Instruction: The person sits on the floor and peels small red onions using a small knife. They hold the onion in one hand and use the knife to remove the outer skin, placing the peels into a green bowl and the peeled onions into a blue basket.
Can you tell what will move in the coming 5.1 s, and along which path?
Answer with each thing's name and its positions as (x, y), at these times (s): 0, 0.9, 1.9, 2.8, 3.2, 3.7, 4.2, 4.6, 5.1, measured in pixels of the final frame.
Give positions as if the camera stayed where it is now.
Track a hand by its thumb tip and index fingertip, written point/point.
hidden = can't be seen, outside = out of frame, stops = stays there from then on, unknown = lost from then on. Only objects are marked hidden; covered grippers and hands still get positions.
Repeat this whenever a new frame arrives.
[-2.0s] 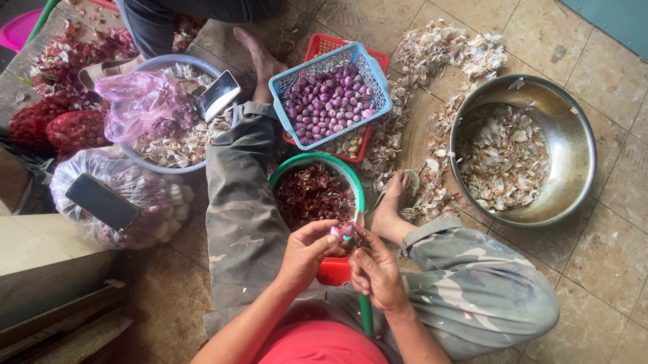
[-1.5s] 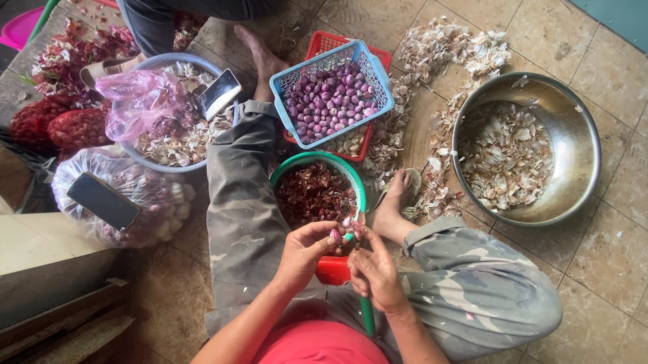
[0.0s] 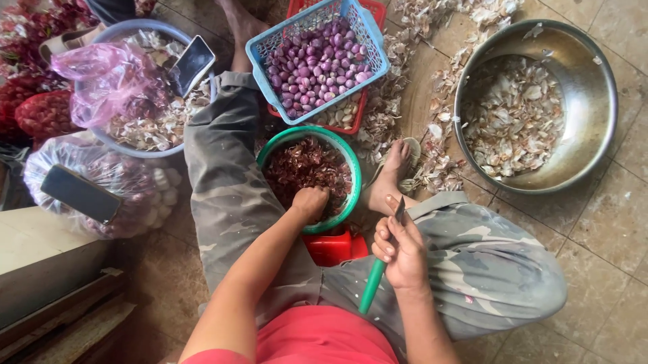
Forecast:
small knife with green handle: (381, 263) (358, 275) (358, 273) (356, 276) (353, 279) (359, 283) (359, 316) (364, 342) (361, 333)
small red onion: hidden (330, 214) (338, 222) (340, 225) (339, 224) (344, 232) (334, 255) (332, 257) (329, 265)
left hand: (319, 204)/(320, 196) (328, 222)/(327, 205) (333, 229)/(332, 218) (337, 230)/(339, 223) (333, 230)/(335, 222) (340, 244)/(340, 232) (332, 264)/(328, 247) (324, 270)/(324, 247) (327, 278)/(321, 261)
right hand: (393, 218)/(386, 201) (347, 242)/(340, 207) (349, 246)/(339, 213) (351, 241)/(341, 222) (357, 238)/(348, 228) (351, 244)/(350, 227) (364, 269)/(353, 253) (352, 307)/(345, 260) (345, 311)/(339, 266)

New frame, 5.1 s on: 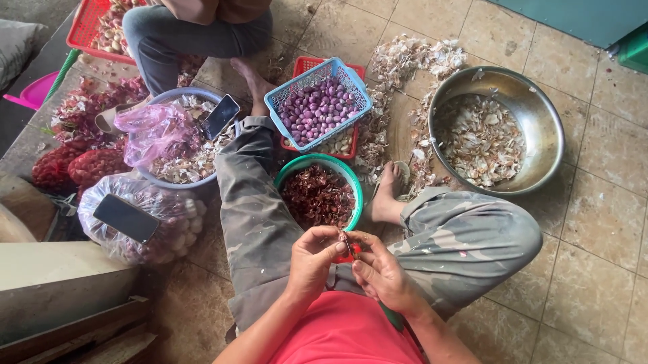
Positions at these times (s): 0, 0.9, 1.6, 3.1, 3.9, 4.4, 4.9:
small knife with green handle: (373, 286) (374, 284) (383, 283) (377, 293) (373, 289) (374, 286) (386, 277)
small red onion: (341, 238) (344, 242) (342, 233) (346, 251) (341, 244) (341, 244) (322, 176)
left hand: (340, 249)/(334, 236) (341, 247)/(337, 238) (336, 238)/(335, 229) (347, 258)/(345, 247) (341, 254)/(334, 239) (341, 251)/(335, 238) (327, 177)/(322, 171)
right hand: (356, 264)/(349, 234) (359, 261)/(350, 237) (373, 252)/(367, 225) (361, 273)/(350, 242) (355, 271)/(348, 239) (357, 263)/(347, 238) (379, 234)/(376, 221)

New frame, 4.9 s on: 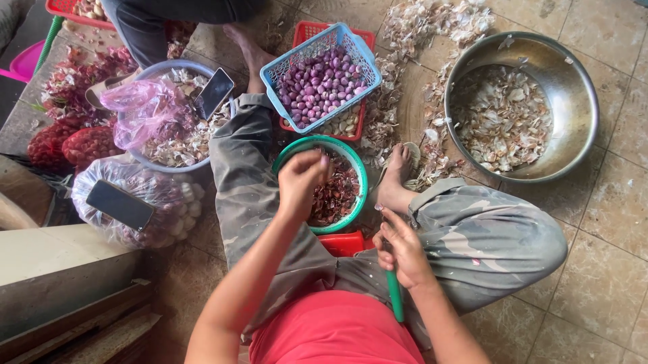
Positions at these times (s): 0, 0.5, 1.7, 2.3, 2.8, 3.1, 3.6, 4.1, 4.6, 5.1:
small knife with green handle: (391, 271) (388, 273) (380, 273) (389, 271) (374, 268) (368, 267) (366, 268) (364, 268) (377, 259) (356, 267)
small red onion: hidden hidden (323, 219) (334, 218) (340, 226) (338, 228) (338, 227) (335, 216) (324, 215) (324, 216)
left hand: (329, 163)/(324, 156) (309, 211)/(311, 212) (322, 225)/(324, 211) (340, 229)/(331, 214) (344, 235)/(339, 218) (345, 233)/(338, 217) (342, 233)/(338, 220) (335, 223)/(335, 211) (326, 222)/(322, 207) (326, 227)/(323, 210)
right hand: (384, 225)/(382, 209) (385, 227)/(384, 212) (370, 230)/(363, 210) (371, 238)/(361, 210) (359, 240)/(344, 216) (351, 245)/(341, 219) (350, 241)/(340, 224) (353, 227)/(345, 218) (373, 217)/(365, 202) (338, 238)/(331, 210)

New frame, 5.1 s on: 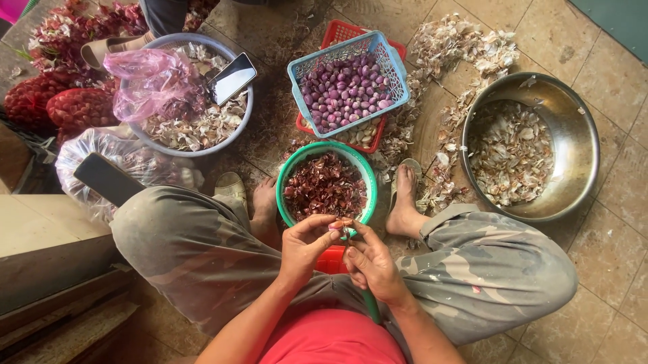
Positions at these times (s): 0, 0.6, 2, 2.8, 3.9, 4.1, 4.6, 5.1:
right hand: (349, 252)/(343, 220) (359, 240)/(359, 206) (347, 259)/(336, 224) (360, 245)/(350, 217) (344, 261)/(335, 225) (349, 260)/(338, 226) (351, 255)/(338, 226) (345, 259)/(336, 226)

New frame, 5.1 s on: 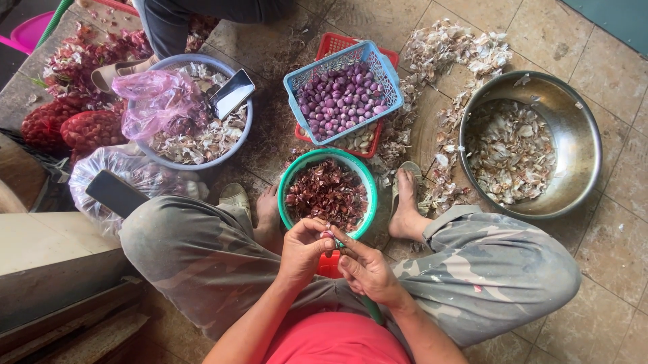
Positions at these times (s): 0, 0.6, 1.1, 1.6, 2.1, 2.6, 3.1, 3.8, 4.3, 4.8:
small knife with green handle: (360, 286) (365, 283) (364, 283) (363, 282) (361, 287) (363, 285) (369, 286) (364, 283) (369, 276) (371, 280)
left hand: (331, 245)/(324, 231) (327, 236)/(329, 218) (325, 230)/(331, 216) (325, 232)/(327, 218) (331, 242)/(324, 224) (333, 239)/(326, 225) (335, 238)/(329, 219) (332, 238)/(327, 222) (336, 239)/(336, 224) (325, 233)/(329, 219)
right hand: (342, 262)/(333, 230) (351, 252)/(343, 221) (351, 249)/(343, 217) (353, 247)/(345, 216) (346, 253)/(335, 223) (347, 252)/(338, 223) (355, 246)/(348, 216) (347, 252)/(339, 232) (354, 241)/(348, 221) (358, 243)/(357, 211)

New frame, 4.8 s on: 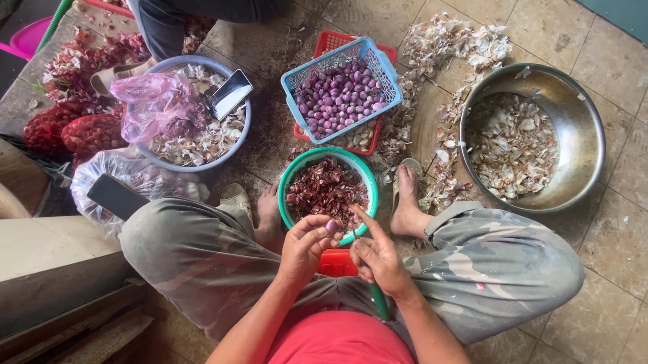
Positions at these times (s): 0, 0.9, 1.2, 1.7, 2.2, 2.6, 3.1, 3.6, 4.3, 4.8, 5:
left hand: (325, 231)/(329, 217) (332, 234)/(329, 220) (332, 232)/(330, 219) (334, 233)/(328, 216) (332, 233)/(324, 216) (336, 237)/(327, 220) (334, 235)/(326, 223) (330, 235)/(326, 227) (322, 230)/(329, 215) (327, 228)/(332, 222) (319, 218)/(324, 217)
right hand: (358, 241)/(357, 208) (353, 245)/(346, 224) (350, 249)/(344, 219) (344, 248)/(337, 226) (350, 244)/(345, 215) (345, 250)/(337, 220) (344, 251)/(335, 224) (346, 251)/(337, 226) (359, 244)/(345, 223) (354, 242)/(339, 228) (359, 237)/(345, 221)

